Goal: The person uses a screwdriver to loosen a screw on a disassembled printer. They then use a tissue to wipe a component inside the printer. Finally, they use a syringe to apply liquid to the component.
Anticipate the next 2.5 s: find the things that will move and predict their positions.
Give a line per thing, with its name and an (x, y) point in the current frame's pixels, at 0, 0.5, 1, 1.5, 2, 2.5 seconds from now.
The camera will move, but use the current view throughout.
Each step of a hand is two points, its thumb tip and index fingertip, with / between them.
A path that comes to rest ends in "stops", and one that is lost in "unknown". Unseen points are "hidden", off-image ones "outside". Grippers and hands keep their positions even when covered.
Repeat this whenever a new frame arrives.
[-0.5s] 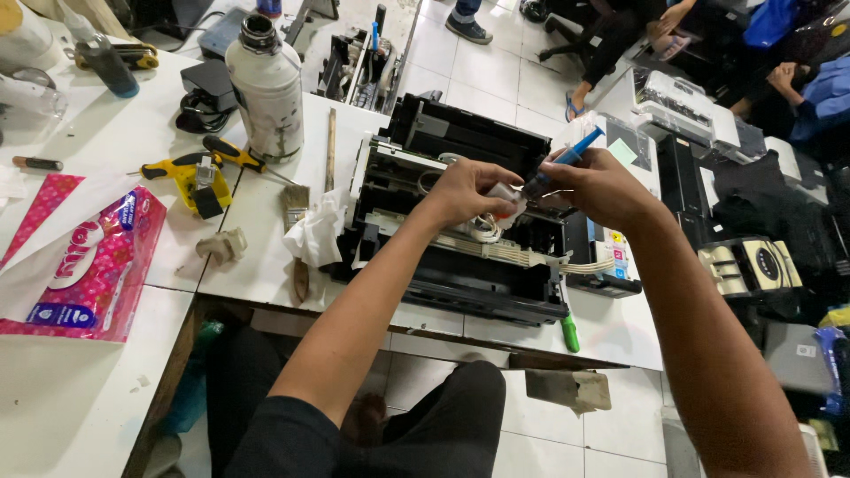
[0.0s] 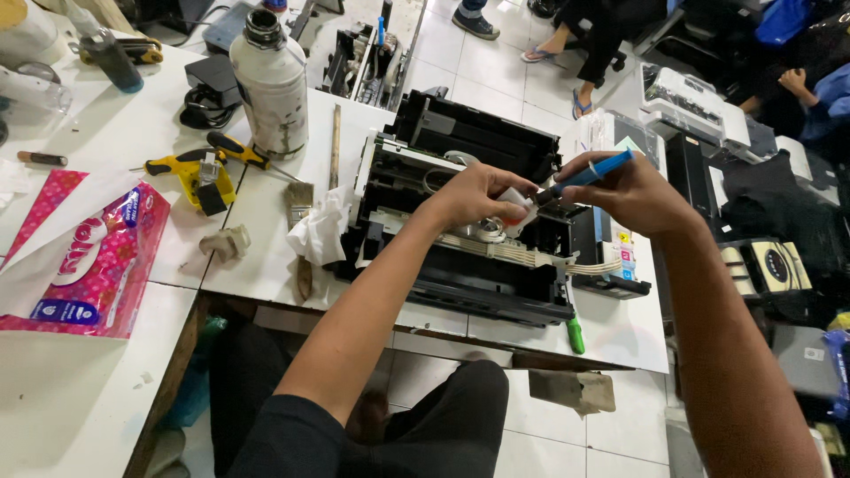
syringe with blue plunger: (584, 175) (606, 145) (585, 137) (457, 87) (288, 3) (300, 12)
white bottle with black neck: (274, 88) (274, 88) (274, 88) (274, 88) (286, 79) (295, 83)
left hand: (525, 216)/(535, 188) (517, 206)/(521, 165) (488, 162)/(487, 137) (309, 107)/(294, 90) (315, 93)/(249, 25) (321, 102)/(264, 36)
right hand: (564, 197)/(555, 182) (592, 143)/(587, 148) (595, 153)/(573, 121) (482, 67)/(459, 64) outside/(295, 6) outside/(320, 4)

